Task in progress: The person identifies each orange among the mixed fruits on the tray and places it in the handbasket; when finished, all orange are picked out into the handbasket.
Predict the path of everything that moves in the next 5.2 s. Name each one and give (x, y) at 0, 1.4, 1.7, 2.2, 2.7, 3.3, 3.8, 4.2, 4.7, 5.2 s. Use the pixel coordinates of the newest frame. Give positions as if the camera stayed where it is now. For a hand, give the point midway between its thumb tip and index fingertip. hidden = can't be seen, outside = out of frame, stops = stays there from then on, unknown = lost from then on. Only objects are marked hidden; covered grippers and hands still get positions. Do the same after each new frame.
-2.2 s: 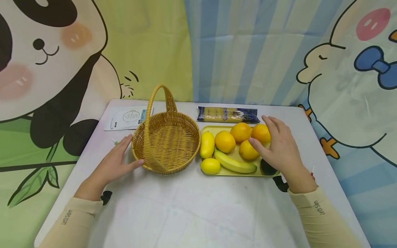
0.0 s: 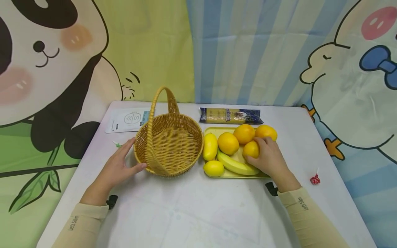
orange: (251, 150) (254, 143) (250, 139) (238, 132) (223, 129) (197, 128) (179, 129) (165, 135) (158, 138) (151, 143)
right hand: (250, 149) (251, 140) (248, 136) (236, 130) (220, 126) (193, 127) (173, 129) (160, 135) (153, 140) (147, 144)

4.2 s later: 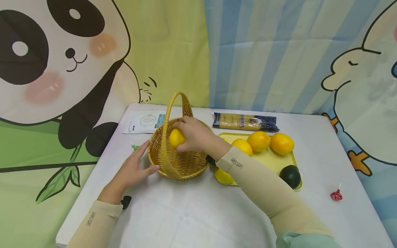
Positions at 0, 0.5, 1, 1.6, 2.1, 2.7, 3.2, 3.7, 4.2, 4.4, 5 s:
orange: (178, 138) (171, 141) (164, 145) (163, 148) (162, 149) (167, 148) stops
right hand: (173, 138) (166, 143) (160, 146) (159, 148) (158, 147) (160, 143) (171, 136) (199, 126) (232, 119) (243, 118) (264, 124)

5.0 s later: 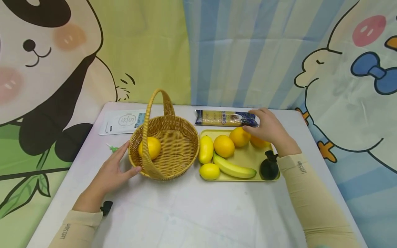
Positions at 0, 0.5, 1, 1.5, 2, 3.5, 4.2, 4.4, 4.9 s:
orange: (259, 141) (259, 141) (259, 137) (259, 137) (259, 136) (262, 133) (257, 126) (255, 125) (243, 119)
right hand: (245, 120) (253, 126) (255, 133) (255, 134) (255, 136) (258, 131) (253, 124) (251, 121) (240, 116)

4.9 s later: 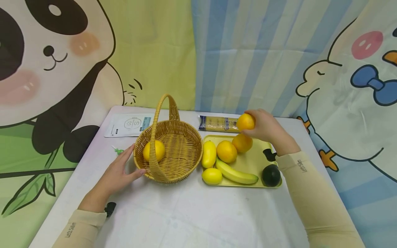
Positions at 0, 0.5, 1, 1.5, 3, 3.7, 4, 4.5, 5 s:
orange: (246, 123) (231, 118) (213, 117) (195, 120) (169, 131) (166, 134) (165, 135) (165, 136) (169, 136)
right hand: (243, 122) (227, 118) (209, 117) (191, 120) (165, 132) (161, 134) (162, 136) (162, 136) (161, 128)

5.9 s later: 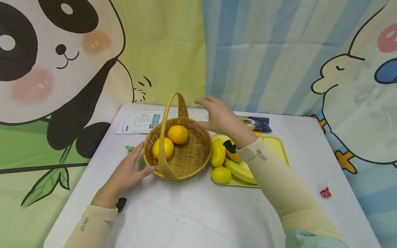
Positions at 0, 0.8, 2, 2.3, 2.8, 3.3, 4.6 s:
orange: (257, 136) (257, 136) (252, 141) (252, 141) (253, 142) (255, 141) (235, 123)
right hand: (193, 112) (232, 115) (247, 134) (247, 136) (249, 138) (251, 138) (230, 119)

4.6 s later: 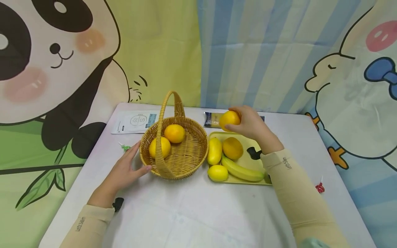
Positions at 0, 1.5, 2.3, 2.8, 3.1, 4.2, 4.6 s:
orange: (230, 121) (179, 136) (173, 152) (173, 156) (173, 158) stops
right hand: (226, 118) (173, 136) (168, 151) (167, 156) (168, 158) (165, 151) (174, 138)

